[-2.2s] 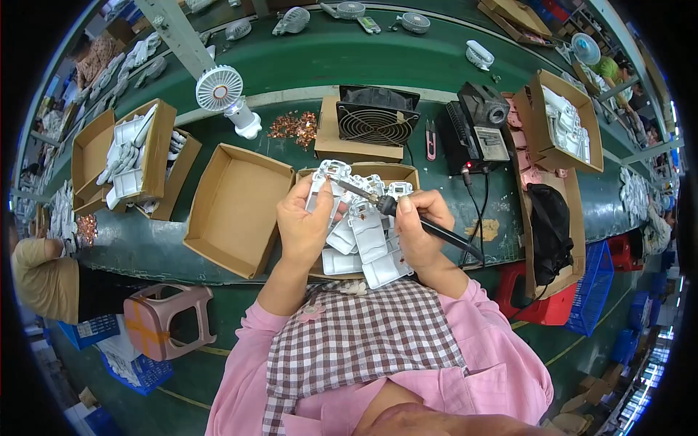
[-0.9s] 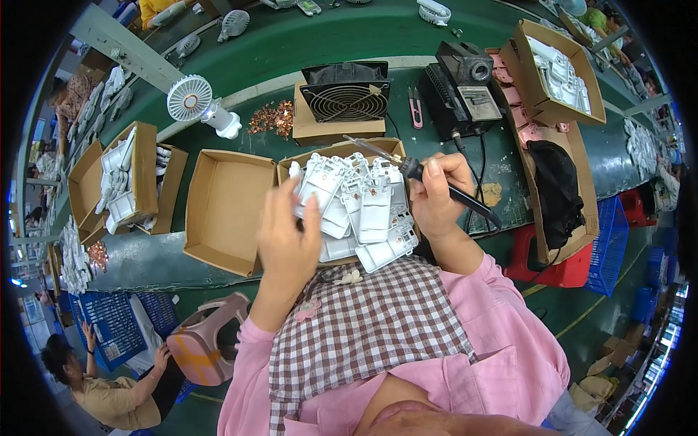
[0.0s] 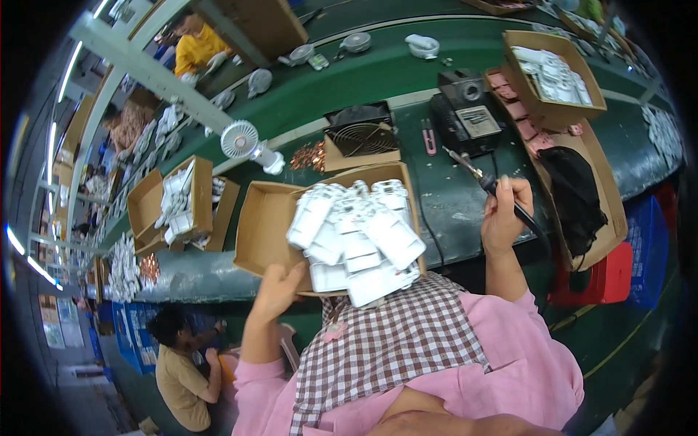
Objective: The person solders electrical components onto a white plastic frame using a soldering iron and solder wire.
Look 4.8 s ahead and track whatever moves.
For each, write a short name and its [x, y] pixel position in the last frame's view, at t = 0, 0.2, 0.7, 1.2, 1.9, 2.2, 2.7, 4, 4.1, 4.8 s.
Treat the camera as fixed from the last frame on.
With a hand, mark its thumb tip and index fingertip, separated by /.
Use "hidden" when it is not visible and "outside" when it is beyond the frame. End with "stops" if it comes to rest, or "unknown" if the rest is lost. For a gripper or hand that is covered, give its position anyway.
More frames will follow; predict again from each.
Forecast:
black soldering iron: [499, 193] [528, 168] [496, 112] [479, 100] [474, 93] stops
cardboard tray of white plastic frames: [354, 231] [324, 211] [308, 59] [337, 65] [233, 133] stops
shallow cardboard tray: [267, 227] [267, 227] [267, 227] [267, 227] [267, 227] [275, 226] [332, 259] [372, 236] [375, 232] [379, 232]
cardboard tray of white plastic frames: [185, 201] [185, 201] [185, 201] [185, 201] [185, 201] [185, 201] [185, 201] [258, 249] [260, 243] [273, 222]
left hand: [304, 264]/[304, 278] [254, 255]/[258, 255] [249, 101]/[257, 111] [310, 97]/[318, 99] [302, 166]/[299, 161] [309, 267]/[301, 261] [248, 261]/[239, 251] [275, 282]/[277, 269] [281, 268]/[285, 261] [300, 238]/[289, 232]
right hand: [503, 179]/[503, 190] [525, 147]/[527, 157] [484, 100]/[487, 105] [472, 103]/[478, 98] [368, 82]/[364, 79] [363, 74]/[361, 77] [363, 206]/[360, 178] [425, 217]/[414, 180] [427, 215]/[417, 179] [425, 211]/[424, 187]

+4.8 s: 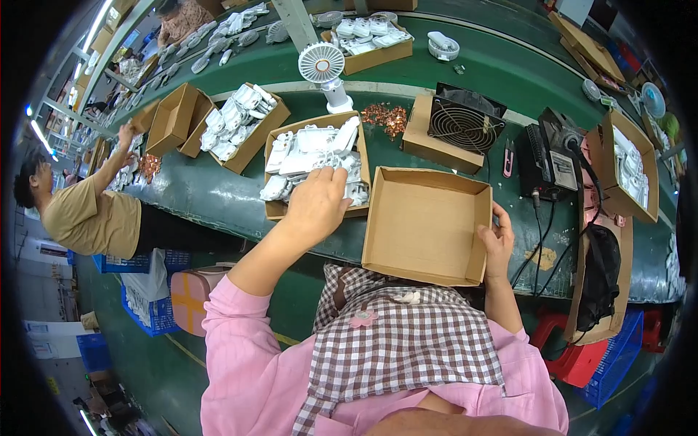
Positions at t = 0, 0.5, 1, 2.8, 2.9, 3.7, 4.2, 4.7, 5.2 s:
stack of white plastic frames: [322, 180] [319, 193] [320, 190] [324, 173] [324, 173] [327, 178] [329, 176] [302, 158] [393, 189]
left hand: [348, 196]/[340, 184] [304, 205]/[318, 184] [319, 218]/[307, 187] [303, 192]/[302, 157] [304, 193]/[303, 159] [317, 200]/[313, 162] [318, 204]/[317, 160] [313, 180]/[306, 142] [401, 191]/[423, 177]
right hand: [483, 228]/[489, 203] [481, 227]/[489, 203] [482, 227]/[490, 202] [482, 229]/[488, 206] [482, 229]/[488, 206] [481, 229]/[487, 206] [482, 229]/[489, 205] [492, 217]/[498, 192] [382, 221]/[399, 144]

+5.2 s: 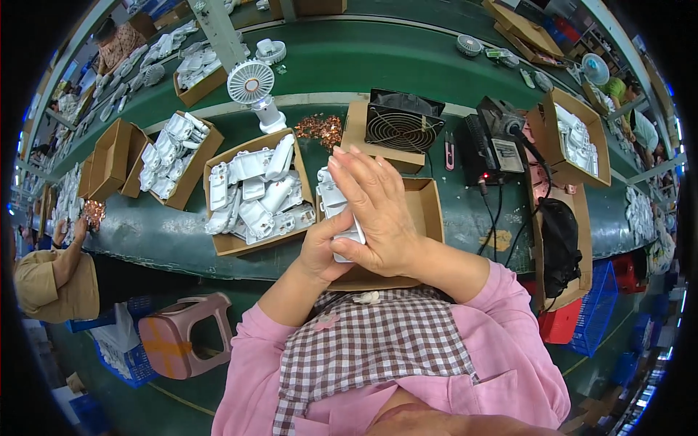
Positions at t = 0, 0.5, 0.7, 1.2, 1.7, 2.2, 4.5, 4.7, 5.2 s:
black soldering iron: [517, 131] [517, 131] [517, 131] [517, 131] [517, 131] [517, 131] [427, 212] stops
stack of white plastic frames: [338, 209] [347, 220] [351, 216] [354, 222] [349, 217] [353, 219] [382, 223] [375, 217] [374, 214]
left hand: [346, 208]/[365, 188] [348, 217]/[369, 200] [350, 223]/[370, 203] [357, 230]/[375, 207] [355, 226]/[369, 199] [359, 235]/[374, 201] [393, 242]/[378, 201] [382, 226]/[377, 195] [378, 216]/[371, 185]
right hand: [332, 245]/[337, 164] [354, 269]/[343, 175] [357, 258]/[349, 174] [348, 263]/[344, 185] [360, 253]/[349, 174] [364, 253]/[368, 172] [408, 228]/[425, 206] [406, 226]/[424, 203] [402, 226]/[420, 205]

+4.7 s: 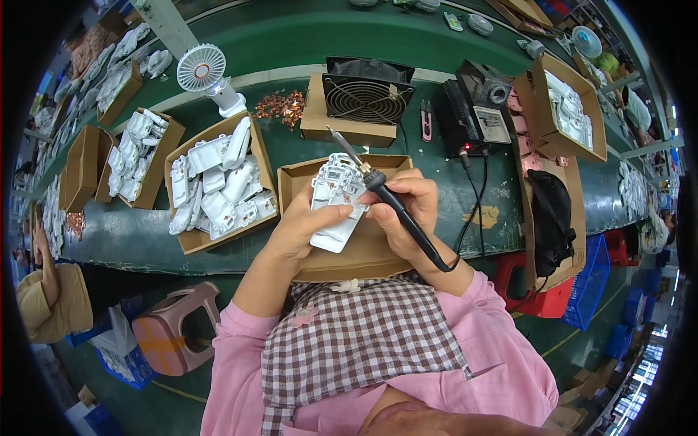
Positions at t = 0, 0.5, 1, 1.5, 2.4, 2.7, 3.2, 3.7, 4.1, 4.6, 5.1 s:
black soldering iron: [390, 198] [391, 198] [394, 195] [393, 196] [393, 205] [391, 207] [389, 208] [388, 208] [390, 208] [387, 207] [403, 209]
stack of white plastic frames: [338, 202] [337, 198] [339, 196] [342, 196] [302, 167] [301, 168] [303, 169] [303, 168] [309, 169] [313, 170] [317, 171]
left hand: [347, 211]/[343, 175] [343, 200]/[336, 164] [343, 201]/[343, 180] [340, 200]/[350, 192] [309, 172]/[298, 147] [309, 168]/[305, 151] [311, 175]/[297, 142] stops
right hand: [372, 212]/[392, 184] [367, 211]/[388, 186] [373, 211]/[392, 187] [370, 216]/[388, 190] [384, 199]/[396, 199] [381, 199]/[394, 200] [379, 201]/[395, 202] [380, 202]/[394, 201] [382, 201]/[396, 201] [379, 200]/[393, 200] [399, 203]/[409, 200]

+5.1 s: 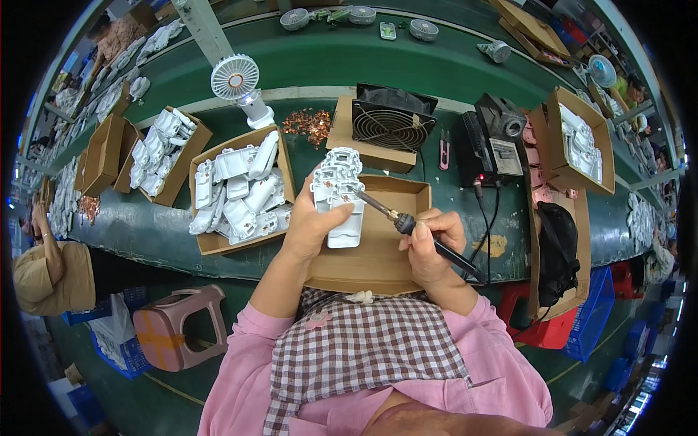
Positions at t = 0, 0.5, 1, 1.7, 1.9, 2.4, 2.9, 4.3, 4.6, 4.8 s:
left hand: [346, 206]/[337, 170] [336, 196]/[330, 168] [335, 198]/[325, 166] [341, 198]/[328, 167] [342, 201]/[332, 170] [342, 201]/[334, 170] [336, 192]/[330, 168] [343, 195]/[327, 168] stops
right hand: [414, 227]/[424, 225] [403, 222]/[414, 223] [396, 221]/[408, 223] [397, 220]/[410, 223] [395, 220]/[407, 222] [404, 222]/[416, 224] [409, 223]/[420, 223] [398, 219]/[411, 222] unknown

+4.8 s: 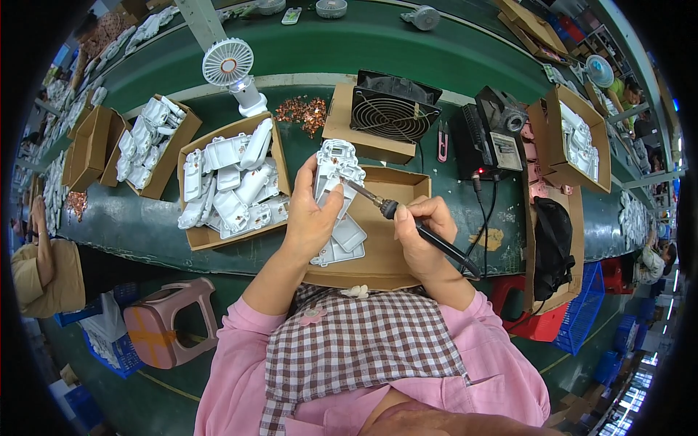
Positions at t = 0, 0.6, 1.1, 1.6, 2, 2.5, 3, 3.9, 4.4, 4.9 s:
black soldering iron: [408, 220] [417, 224] [411, 222] [411, 221] [411, 221] [411, 221] [430, 232] [412, 220] stops
stack of white plastic frames: [337, 178] [343, 185] [340, 184] [341, 184] [345, 185] [345, 186] [345, 194] [330, 187] stops
left hand: [341, 187]/[321, 159] [341, 184]/[346, 176] [339, 183]/[342, 175] [340, 183]/[343, 173] [342, 183]/[347, 175] [343, 184]/[347, 177] [350, 190]/[350, 175] [336, 184]/[337, 172] [335, 184]/[338, 176] [339, 188]/[340, 177]
right hand: [396, 212]/[409, 214] [408, 215]/[420, 216] [399, 211]/[411, 214] [398, 212]/[411, 215] [399, 212]/[411, 213] [399, 212]/[411, 213] [425, 226]/[437, 223] [409, 212]/[416, 217] stops

